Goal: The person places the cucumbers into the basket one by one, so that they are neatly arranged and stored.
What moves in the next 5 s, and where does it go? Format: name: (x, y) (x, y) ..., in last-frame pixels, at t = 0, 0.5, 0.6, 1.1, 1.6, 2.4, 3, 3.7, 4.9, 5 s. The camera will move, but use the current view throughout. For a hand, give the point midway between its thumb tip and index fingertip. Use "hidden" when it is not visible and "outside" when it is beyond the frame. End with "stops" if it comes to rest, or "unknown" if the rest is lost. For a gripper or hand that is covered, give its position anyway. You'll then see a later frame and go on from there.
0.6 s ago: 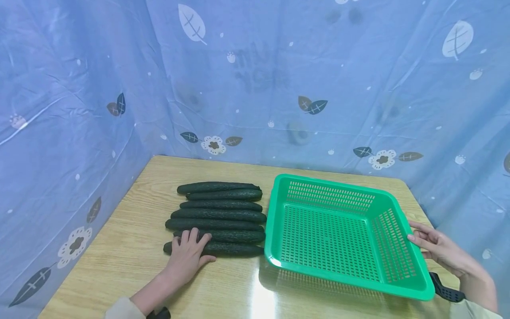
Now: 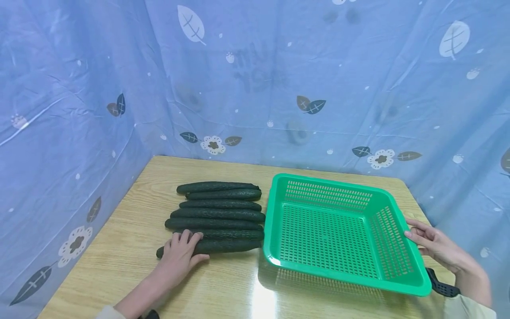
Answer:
dark green cucumber: (210, 246) (210, 229) (216, 221) (243, 212) (271, 204) (306, 196) (332, 193) (333, 203) (323, 211) (323, 211)
left hand: (206, 248) (207, 229) (214, 223) (241, 212) (268, 204) (304, 195) (334, 189) (338, 200) (327, 208) (327, 208)

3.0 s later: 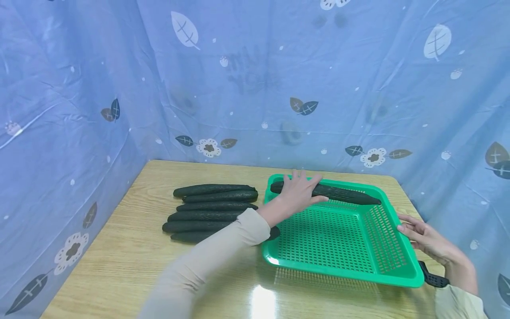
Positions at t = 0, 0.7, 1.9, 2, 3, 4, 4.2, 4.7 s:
dark green cucumber: (326, 191) (327, 201) (319, 210) stops
left hand: (328, 188) (332, 198) (322, 206) (323, 207) (326, 195) (297, 190) (289, 193) (268, 198)

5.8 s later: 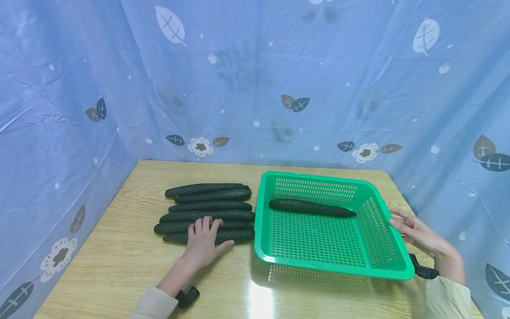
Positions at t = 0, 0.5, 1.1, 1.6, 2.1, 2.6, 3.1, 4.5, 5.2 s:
dark green cucumber: (209, 237) (209, 237) (207, 230) (201, 216) (212, 205) (240, 198) (267, 197) (311, 204) (312, 212)
left hand: (229, 235) (224, 239) (218, 230) (215, 216) (229, 204) (256, 198) (280, 197) (330, 201) (332, 210)

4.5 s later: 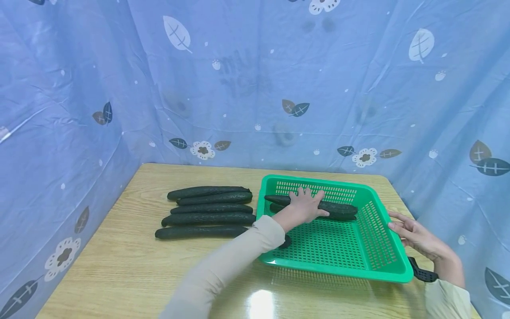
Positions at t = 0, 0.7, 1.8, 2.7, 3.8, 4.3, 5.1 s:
dark green cucumber: (311, 206) (312, 214) (310, 218) stops
left hand: (330, 203) (332, 213) (323, 215) (323, 201) (298, 204) (273, 205) (233, 226)

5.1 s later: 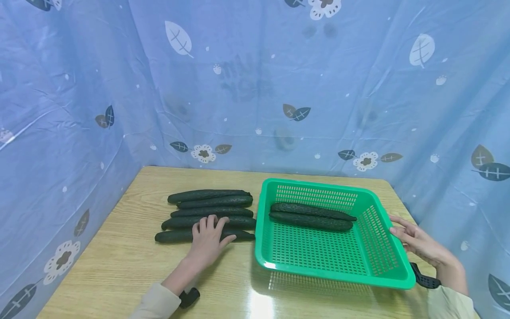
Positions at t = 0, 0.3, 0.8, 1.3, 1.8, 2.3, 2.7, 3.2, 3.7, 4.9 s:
dark green cucumber: (205, 236) (205, 236) (205, 235) (205, 237) (202, 234) (199, 219) (203, 206) (232, 199) (269, 194) (318, 205)
left hand: (233, 229) (222, 234) (215, 238) (215, 239) (214, 233) (208, 218) (214, 205) (243, 199) (277, 194) (331, 202)

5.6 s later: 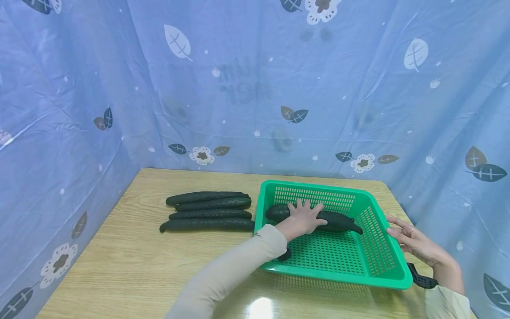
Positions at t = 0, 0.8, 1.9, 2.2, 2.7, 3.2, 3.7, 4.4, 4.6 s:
dark green cucumber: (314, 218) (312, 225) (312, 234) stops
left hand: (329, 214) (325, 226) (314, 221) (310, 210) (300, 210) (283, 208) (252, 208) (225, 225) (223, 226)

